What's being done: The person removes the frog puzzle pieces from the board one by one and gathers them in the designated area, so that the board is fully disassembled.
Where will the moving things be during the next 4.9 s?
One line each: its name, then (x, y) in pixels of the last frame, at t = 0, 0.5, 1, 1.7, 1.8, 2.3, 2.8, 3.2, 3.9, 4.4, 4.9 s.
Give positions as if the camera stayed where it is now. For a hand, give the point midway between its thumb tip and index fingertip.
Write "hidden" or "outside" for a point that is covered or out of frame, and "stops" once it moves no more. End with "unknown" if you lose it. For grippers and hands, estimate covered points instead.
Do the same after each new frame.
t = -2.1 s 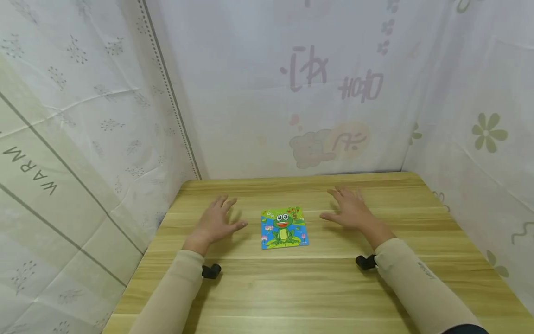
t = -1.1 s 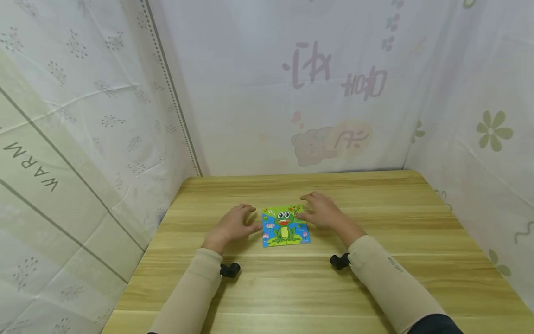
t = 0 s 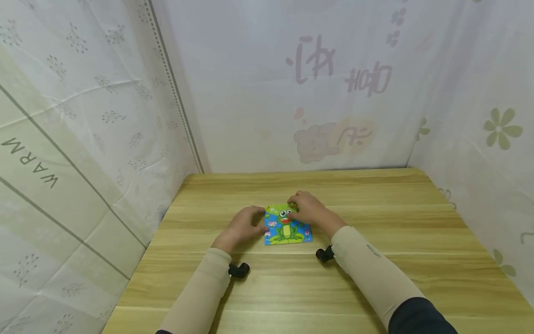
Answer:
green and blue corner puzzle piece: (271, 212) (271, 212) (271, 212) (271, 212) (271, 212) (271, 212) (271, 212) (275, 210) (292, 207) (306, 206) (317, 209)
right hand: (282, 212) (273, 214) (272, 214) (272, 214) (272, 214) (272, 211) (271, 210) (275, 209) (291, 206) (306, 204) (316, 206)

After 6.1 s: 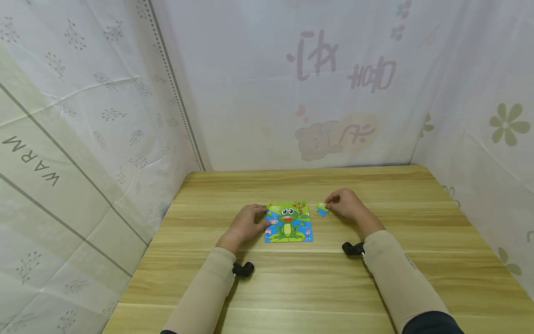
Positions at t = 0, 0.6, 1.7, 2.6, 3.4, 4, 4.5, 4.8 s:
right hand: (323, 206) (322, 206) (316, 203) (294, 206) (288, 210) stops

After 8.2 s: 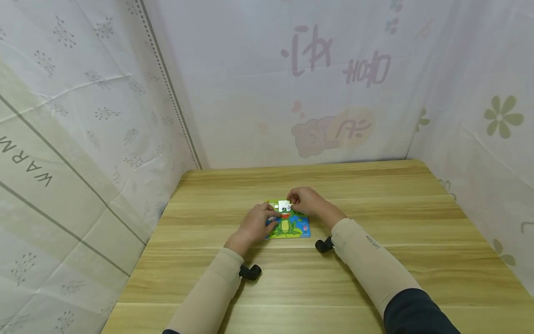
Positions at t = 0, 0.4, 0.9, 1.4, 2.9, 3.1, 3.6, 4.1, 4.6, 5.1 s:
frog eyes puzzle piece: (285, 206) (285, 206) (285, 205) (287, 205) (339, 205) (341, 204) (341, 205) (336, 204) hidden hidden
left hand: (275, 221) (275, 221) (275, 221) (275, 221) (275, 222) (275, 222) (273, 221) (279, 222) (285, 223) (286, 224)
right hand: (285, 205) (284, 205) (285, 204) (287, 204) (340, 205) (342, 204) (342, 204) (330, 202) (307, 204) (295, 206)

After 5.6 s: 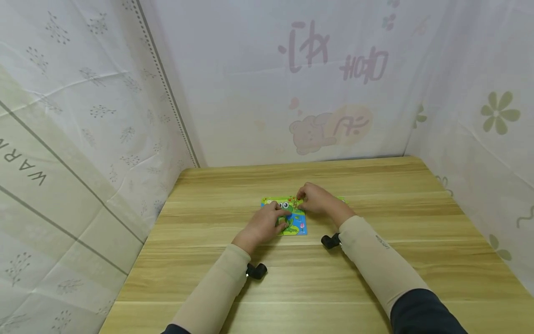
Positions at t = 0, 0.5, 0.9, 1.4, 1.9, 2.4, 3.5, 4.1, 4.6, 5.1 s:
green corner puzzle piece with reeds: (296, 202) (296, 202) (296, 201) (297, 203) (297, 202) (299, 202) (332, 198) (349, 199) (356, 201) (357, 203)
right hand: (293, 205) (293, 205) (291, 204) (291, 205) (292, 205) (296, 202) (329, 198) (348, 198) (355, 201) (356, 204)

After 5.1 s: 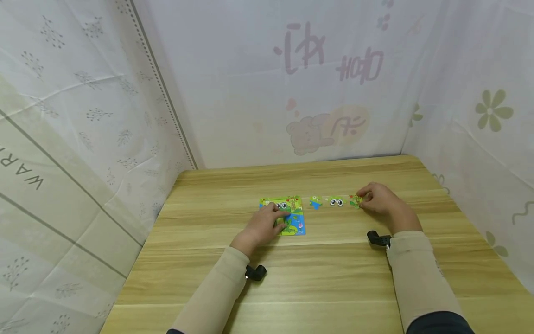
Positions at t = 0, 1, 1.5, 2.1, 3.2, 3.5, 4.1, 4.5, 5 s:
left hand: (283, 222) (266, 216) (258, 216) stops
right hand: (354, 202) (346, 197) (325, 199) (285, 208) (266, 216) (267, 214) stops

